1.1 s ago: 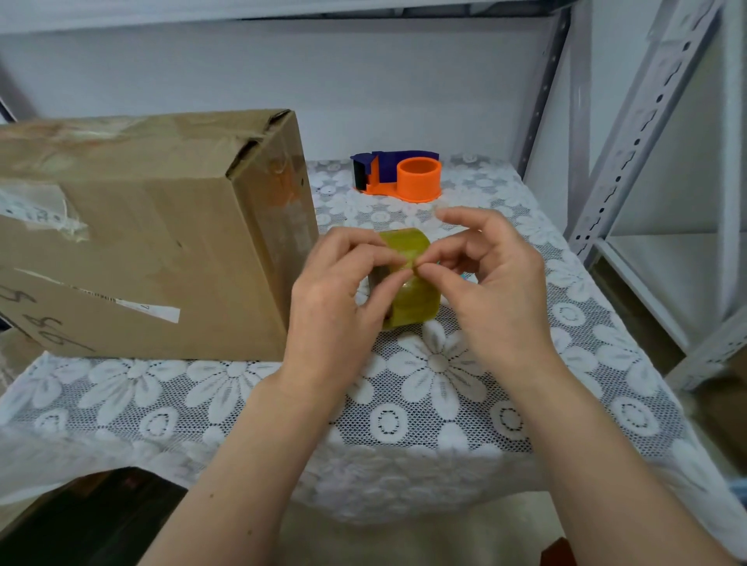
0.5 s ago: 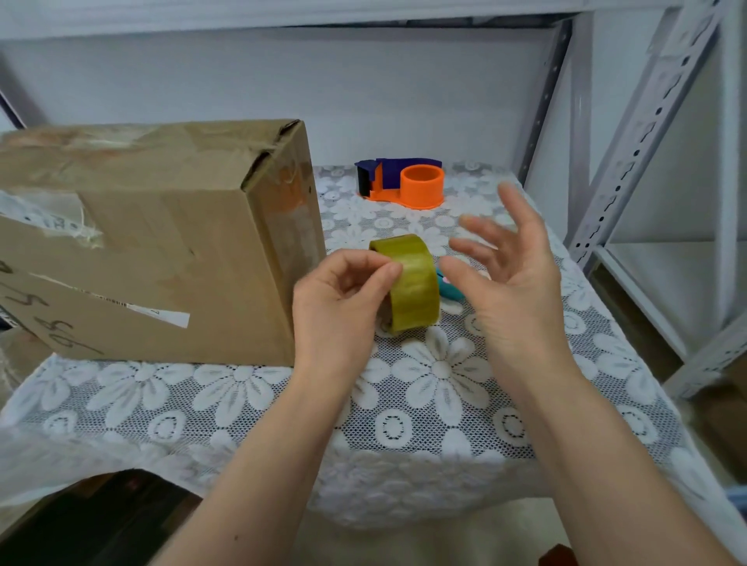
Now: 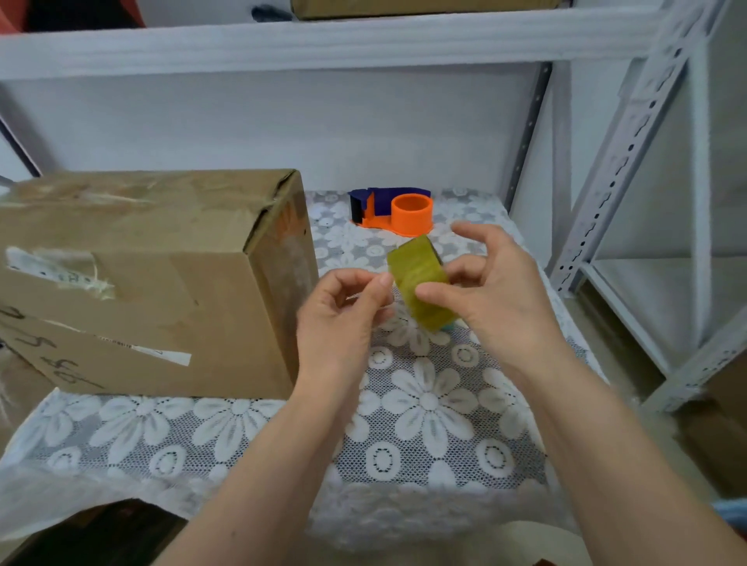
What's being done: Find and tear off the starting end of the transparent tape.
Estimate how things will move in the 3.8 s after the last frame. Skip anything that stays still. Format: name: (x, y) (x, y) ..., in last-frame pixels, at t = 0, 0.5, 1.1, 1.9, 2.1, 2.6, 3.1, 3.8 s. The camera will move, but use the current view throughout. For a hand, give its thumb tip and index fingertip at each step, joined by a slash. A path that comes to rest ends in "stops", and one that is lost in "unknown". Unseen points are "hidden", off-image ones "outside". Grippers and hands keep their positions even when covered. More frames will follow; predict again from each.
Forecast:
yellowish transparent tape roll: (423, 282) (466, 226) (469, 217) (481, 215) stops
small teal oval cutter: (436, 315) (436, 315) (436, 315) (451, 248) (451, 222) (427, 201) hidden hidden
left hand: (389, 278)/(384, 283) (388, 270)/(392, 245) (376, 268)/(375, 244) (380, 272)/(368, 251) (386, 261)/(368, 242) (393, 247)/(368, 233) (394, 256)/(370, 240) (388, 269)/(366, 254)
right hand: (412, 290)/(446, 223) (478, 241)/(482, 213) (483, 230)/(479, 202) (442, 257)/(443, 238) (455, 235)/(449, 210) (428, 214)/(435, 190) (429, 226)/(435, 185) (424, 231)/(422, 211)

